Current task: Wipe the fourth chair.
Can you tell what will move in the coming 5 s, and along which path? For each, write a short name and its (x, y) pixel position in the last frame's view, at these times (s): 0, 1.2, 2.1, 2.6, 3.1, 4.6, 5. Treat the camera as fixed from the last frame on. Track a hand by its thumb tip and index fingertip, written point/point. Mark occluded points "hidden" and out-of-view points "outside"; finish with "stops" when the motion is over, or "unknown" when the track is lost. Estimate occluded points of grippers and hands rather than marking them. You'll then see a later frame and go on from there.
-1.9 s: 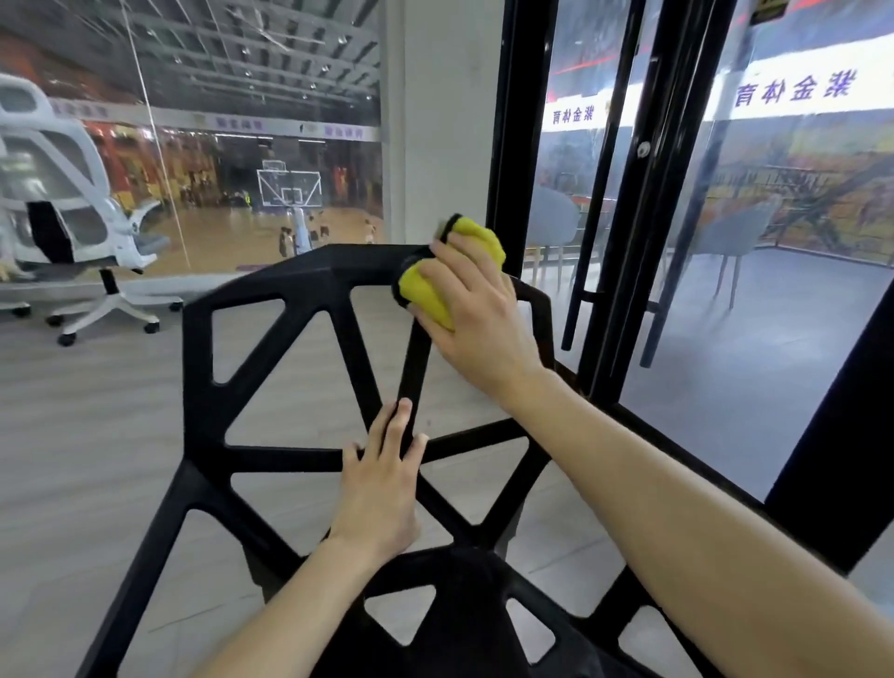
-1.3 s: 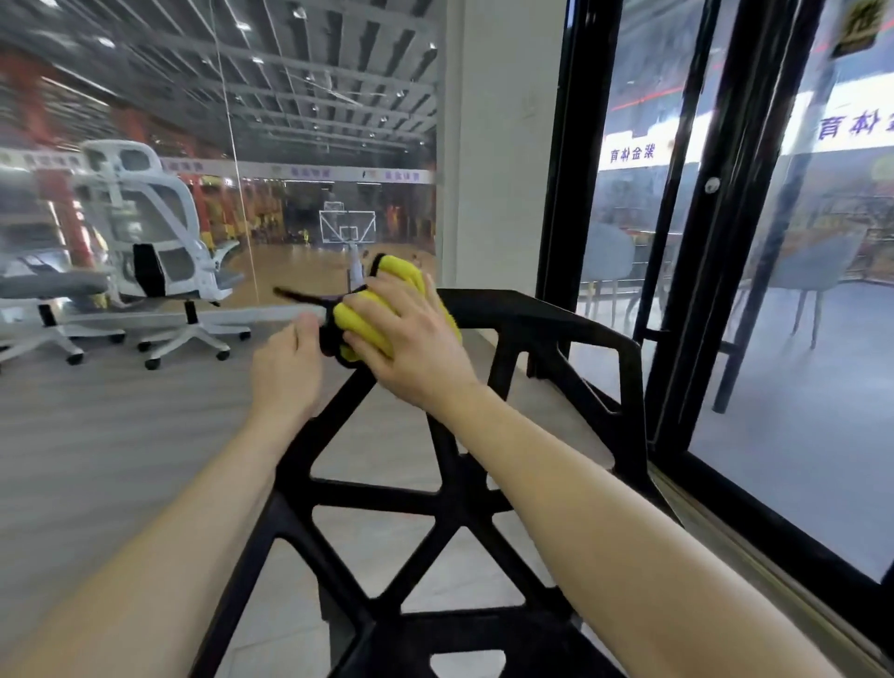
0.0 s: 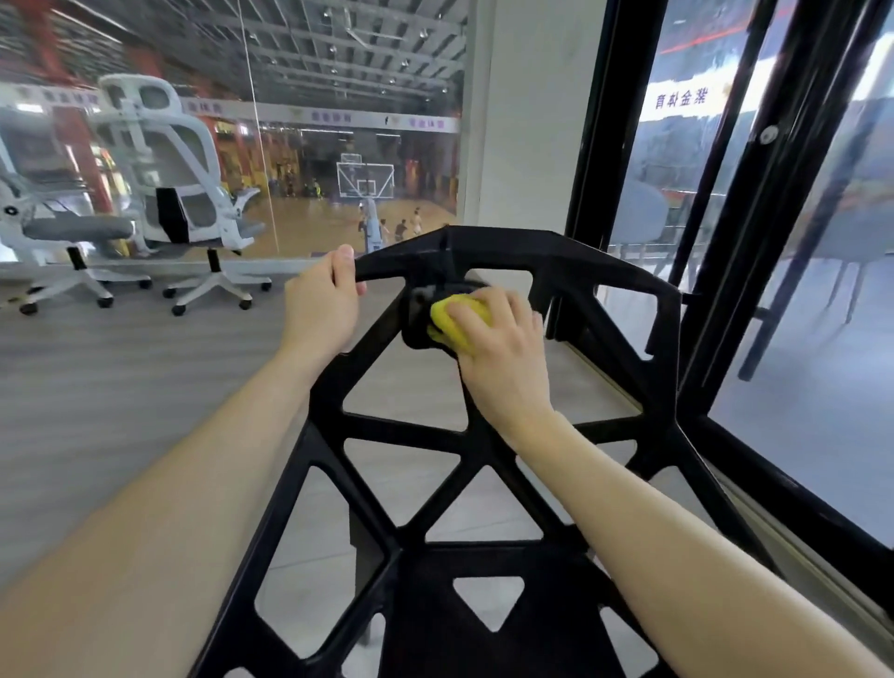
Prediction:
yellow cleaning cloth: (450, 319) (420, 253) (456, 469) (522, 323) (509, 287) (640, 384) (649, 388)
left hand: (345, 244)/(360, 280) (302, 417)/(340, 429) (277, 382)/(339, 421) (313, 403)/(333, 423) (370, 383)/(371, 336) (507, 252)/(467, 228) (505, 275)/(471, 226)
right hand: (470, 336)/(458, 313) (428, 268)/(411, 230) (474, 490)/(465, 464) (521, 332)/(514, 293) (543, 291)/(533, 252) (633, 387)/(628, 355) (644, 405)/(645, 365)

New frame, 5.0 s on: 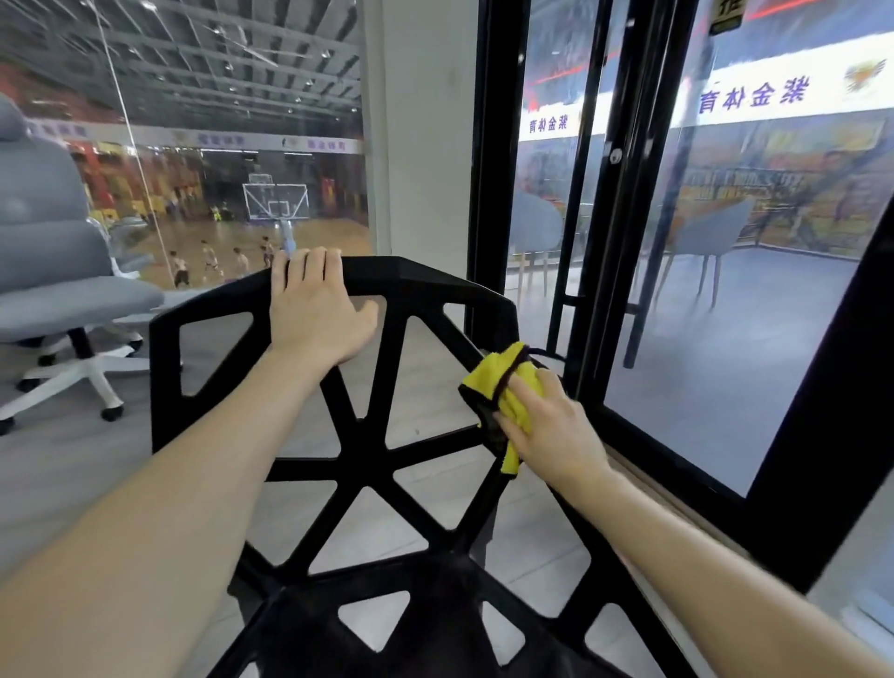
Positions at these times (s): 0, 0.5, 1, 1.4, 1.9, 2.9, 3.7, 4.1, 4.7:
yellow cleaning cloth: (503, 394) (489, 405) (481, 451) (490, 471) (370, 542) (320, 588) (367, 505) (312, 616) (311, 492)
left hand: (366, 301)/(329, 256) (310, 427)/(304, 381) (294, 497)/(277, 475) (286, 503)/(277, 473) (270, 515)/(283, 471) (231, 522)/(254, 470) (248, 603)/(168, 596) (159, 568)/(160, 512) (139, 558)/(159, 516)
right hand: (500, 411)/(498, 374) (488, 432)/(465, 397) (494, 499)/(471, 429) (485, 512)/(468, 484) (390, 551)/(357, 507) (332, 622)/(307, 574) (378, 515)/(367, 492) (309, 626)/(293, 585) (317, 499)/(333, 471)

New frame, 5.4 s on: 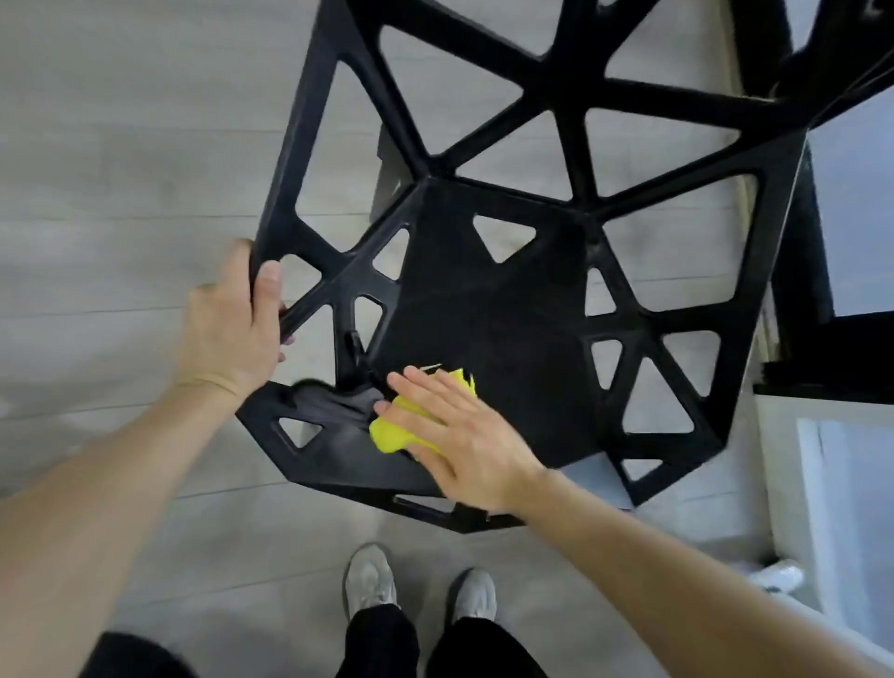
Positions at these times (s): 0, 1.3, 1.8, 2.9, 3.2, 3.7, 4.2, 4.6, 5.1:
yellow cleaning cloth: (398, 417) (432, 458) (621, 496) (538, 536) (521, 324) (511, 446) (454, 542) outside outside
black geometric lattice chair: (506, 203) (506, 203) (506, 203) (506, 203) (506, 203) (506, 203) (506, 203) (506, 203) (385, 290)
left hand: (268, 257)/(283, 270) (290, 547)/(279, 444) (426, 499)/(357, 476) (471, 563)/(484, 578) (477, 549)/(505, 550) (474, 557)/(493, 550) (307, 607)/(315, 590) outside outside/(871, 250)
right hand: (417, 433)/(388, 392) (414, 489)/(411, 440) (642, 526)/(624, 480) (567, 585)/(540, 555) (544, 364)/(545, 318) (588, 500)/(578, 487) (495, 565)/(425, 508) outside unknown

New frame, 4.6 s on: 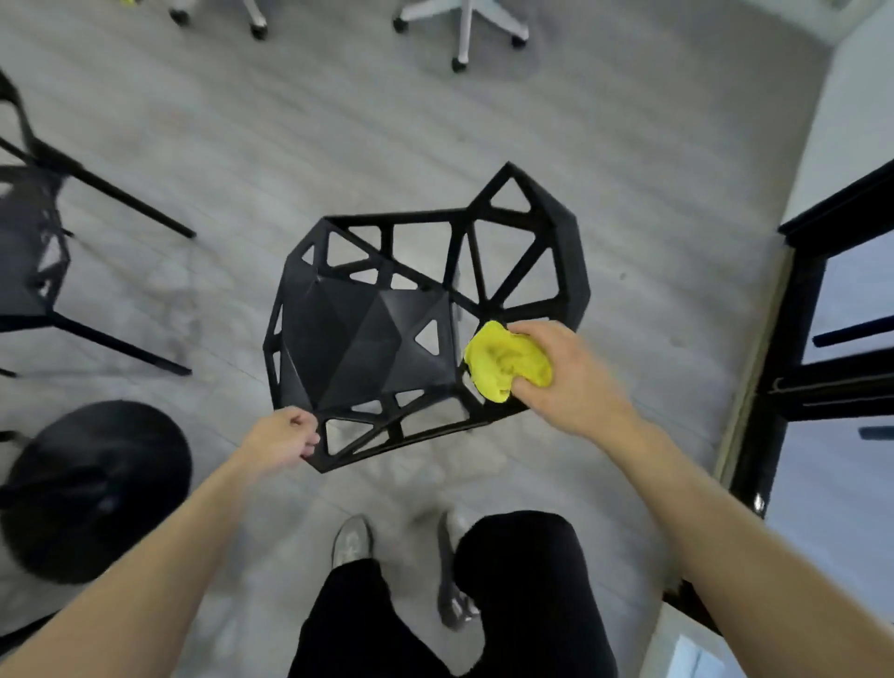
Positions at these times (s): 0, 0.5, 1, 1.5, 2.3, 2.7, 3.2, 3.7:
yellow cleaning cloth: (506, 361) (615, 238) (545, 211) (492, 191) (265, 178) (3, 78) outside outside
black geometric lattice chair: (440, 333) (468, 310) (446, 317) (410, 306) (237, 350) stops
left hand: (305, 430)/(312, 435) (585, 345)/(540, 361) (540, 368)/(527, 385) (511, 340)/(491, 338) (284, 323)/(265, 327) (29, 74)/outside outside outside
right hand: (517, 383)/(510, 330) (657, 208)/(612, 186) (536, 211)/(525, 205) (469, 172)/(468, 175) (240, 187)/(228, 189) outside outside outside

